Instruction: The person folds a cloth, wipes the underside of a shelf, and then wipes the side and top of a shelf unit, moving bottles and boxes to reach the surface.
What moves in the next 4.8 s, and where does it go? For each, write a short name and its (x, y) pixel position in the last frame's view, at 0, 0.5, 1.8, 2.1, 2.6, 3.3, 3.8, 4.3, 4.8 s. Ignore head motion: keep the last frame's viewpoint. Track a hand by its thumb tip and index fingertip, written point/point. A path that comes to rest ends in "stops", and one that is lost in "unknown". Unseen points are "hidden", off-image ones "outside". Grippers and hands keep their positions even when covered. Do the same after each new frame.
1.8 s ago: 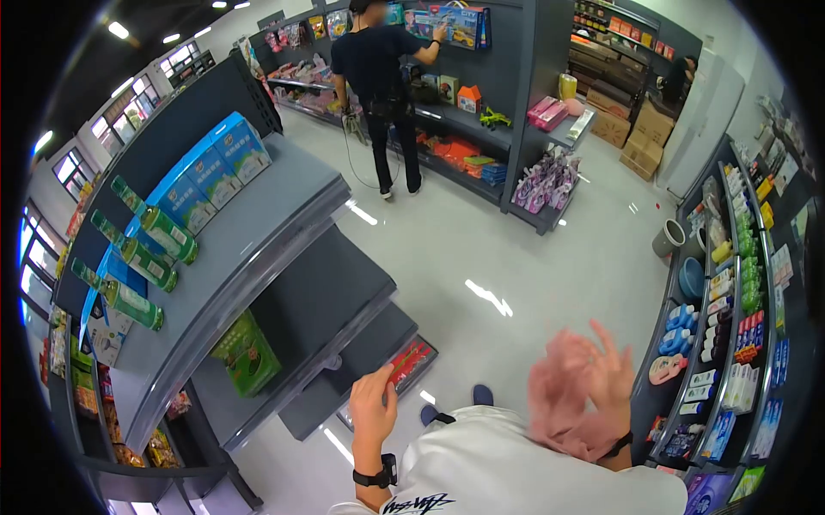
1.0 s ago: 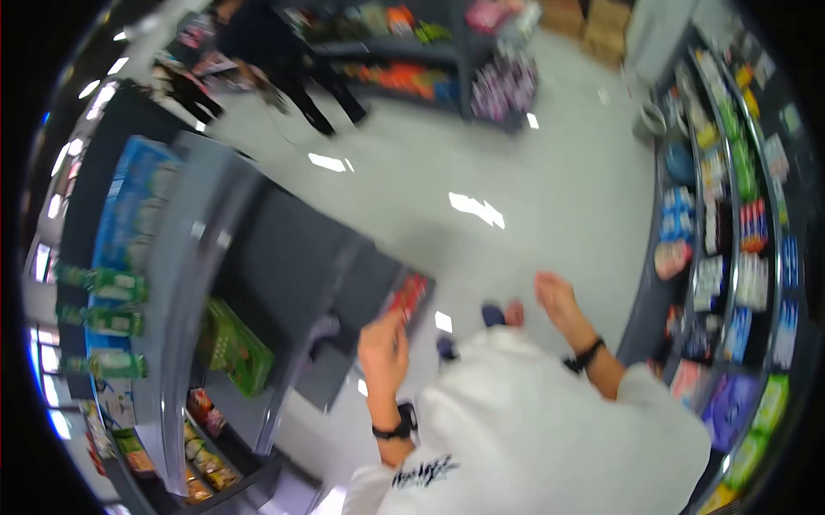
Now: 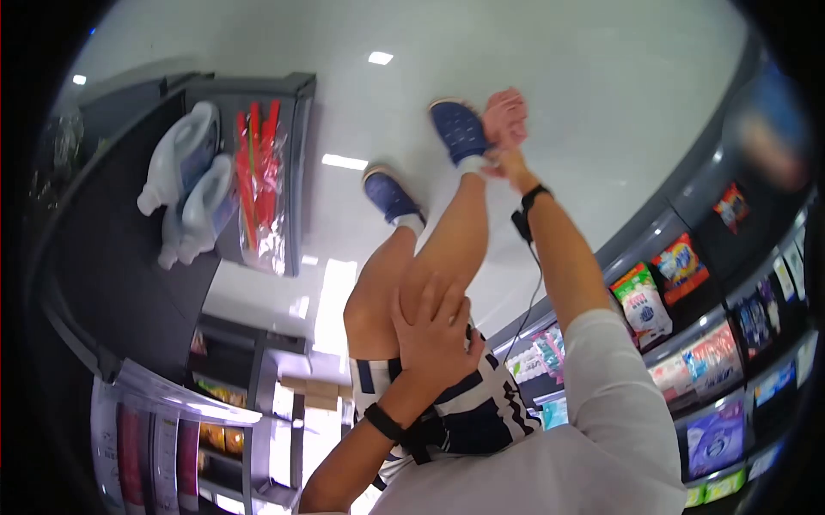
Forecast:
pink cloth: (505, 118) (550, 40) hidden hidden hidden hidden hidden hidden hidden
left hand: (470, 332)/(464, 307) (524, 359)/(510, 328) unknown
right hand: (488, 151)/(500, 126) (574, 144)/(539, 115) unknown

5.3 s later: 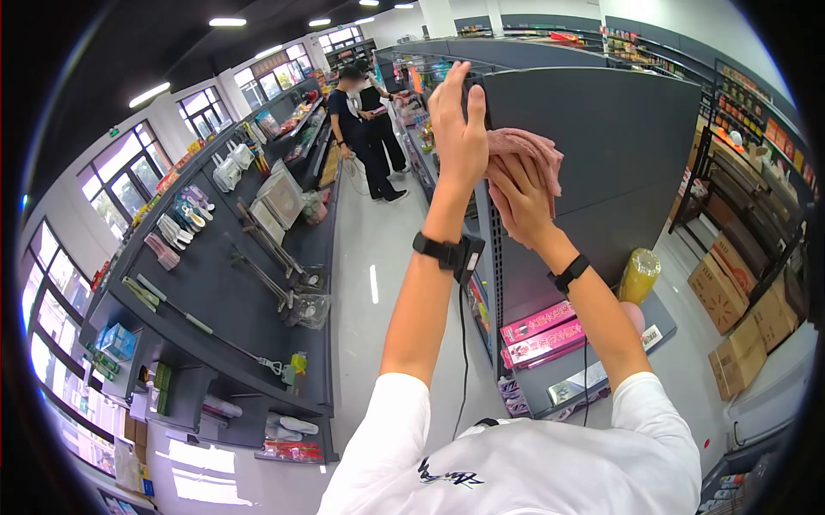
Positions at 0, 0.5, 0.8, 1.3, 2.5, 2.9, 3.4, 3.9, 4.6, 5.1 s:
pink cloth: (528, 157) (521, 126) (518, 114) (568, 94) (676, 129) (667, 137) (618, 98) (684, 132) (515, 148) (662, 117)
left hand: (479, 90)/(461, 66) (457, 90)/(473, 77) (445, 86)/(475, 78) (463, 90)/(470, 82) (462, 96)/(465, 75) (463, 95)/(469, 72) (465, 96)/(468, 70) (472, 93)/(469, 66) (453, 90)/(468, 67) (451, 94)/(459, 69)
right hand: (494, 182)/(484, 160) (491, 151)/(478, 123) (487, 137)/(474, 108) (544, 106)/(549, 74) (678, 107)/(688, 102) (667, 113)/(671, 109) (598, 109)/(600, 85) (687, 109)/(695, 111) (489, 188)/(480, 158) (641, 114)/(649, 94)

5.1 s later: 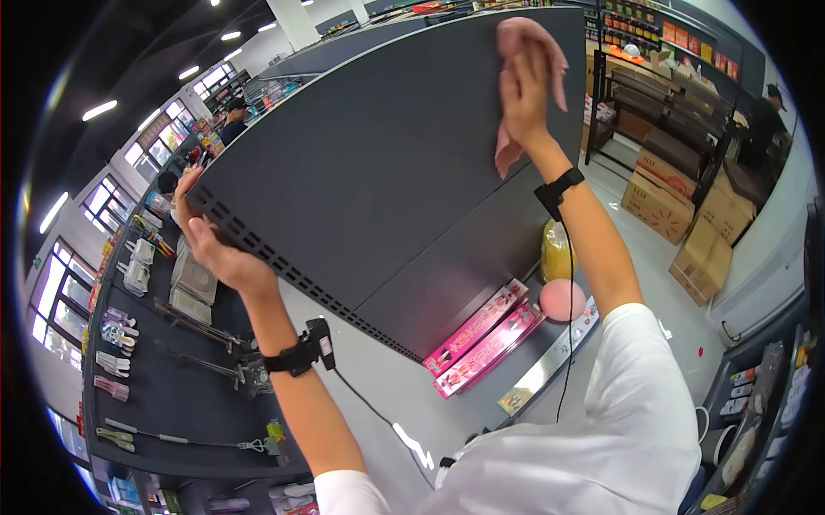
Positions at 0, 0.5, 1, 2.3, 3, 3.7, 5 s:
pink cloth: (531, 67) (548, 124) (323, 362) outside (143, 476) outside outside
left hand: (187, 221)/(192, 172) (192, 218)/(194, 169) (230, 390)/(202, 342) outside outside stops
right hand: (497, 75)/(502, 43) (536, 103)/(542, 93) (319, 366)/(314, 350) (195, 511)/(196, 509) (141, 477)/(138, 471) outside outside

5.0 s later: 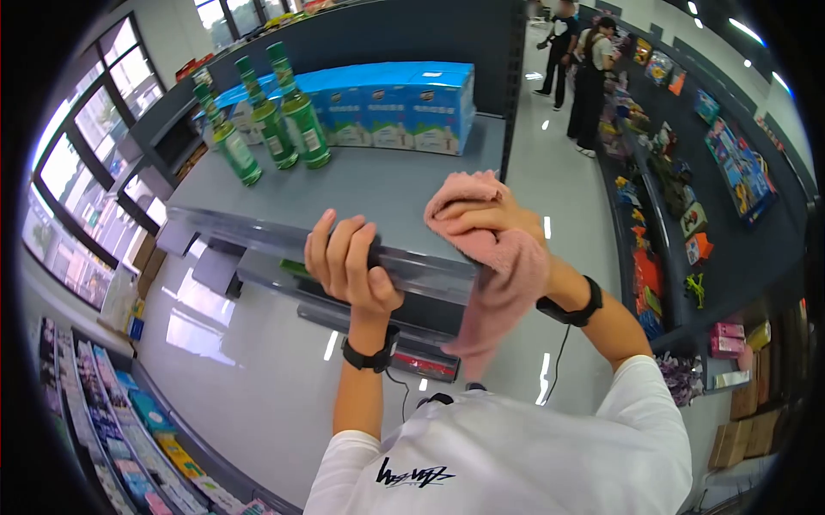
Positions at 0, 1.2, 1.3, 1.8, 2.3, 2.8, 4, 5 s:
pink cloth: (492, 251) (423, 195) (418, 200) (398, 227) (417, 201) (476, 246) (441, 170) (541, 415)
left hand: (376, 266)/(366, 224) (370, 266)/(349, 210) (372, 268)/(341, 211) (369, 269)/(341, 212) (376, 276)/(356, 226) (345, 307)/(339, 261) (241, 136)/(224, 136) (165, 275)/(180, 291)
right hand: (467, 247)/(449, 218) (387, 196)/(347, 169) (388, 211)/(344, 185) (392, 250)/(337, 217) (385, 208)/(362, 169) (470, 218)/(466, 211) (435, 141)/(389, 119) (558, 422)/(557, 398)

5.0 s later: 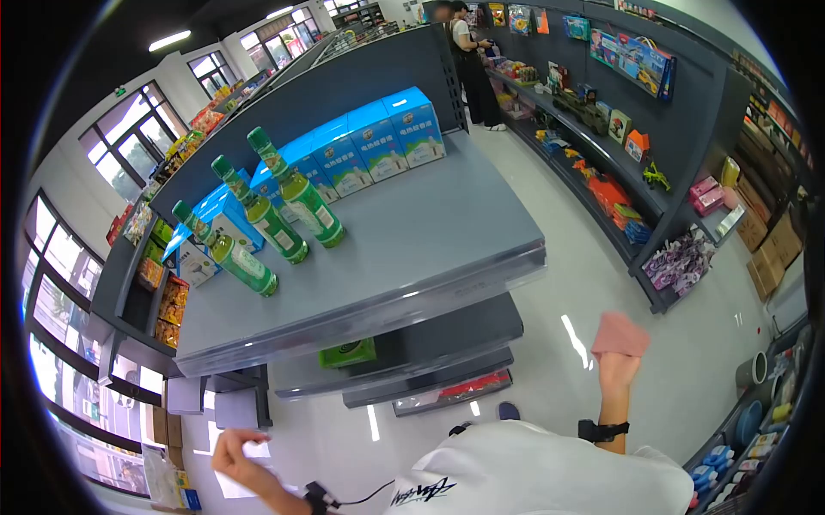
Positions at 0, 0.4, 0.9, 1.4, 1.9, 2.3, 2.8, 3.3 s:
pink cloth: (620, 337) (506, 372) (541, 352) (543, 288) (441, 305) (433, 307) (393, 292) (345, 315)
left hand: (226, 426)/(250, 435) (474, 403)/(461, 365) (333, 396)/(327, 387) (236, 352)/(211, 335) (237, 354)/(214, 337) (237, 356)/(212, 338) stops
right hand: (636, 332)/(622, 317) (469, 372)/(470, 353) (513, 378)/(509, 362) (511, 321)/(501, 306) (401, 334)/(381, 314) (426, 316)/(402, 290) (414, 303)/(405, 298) (349, 325)/(324, 331)

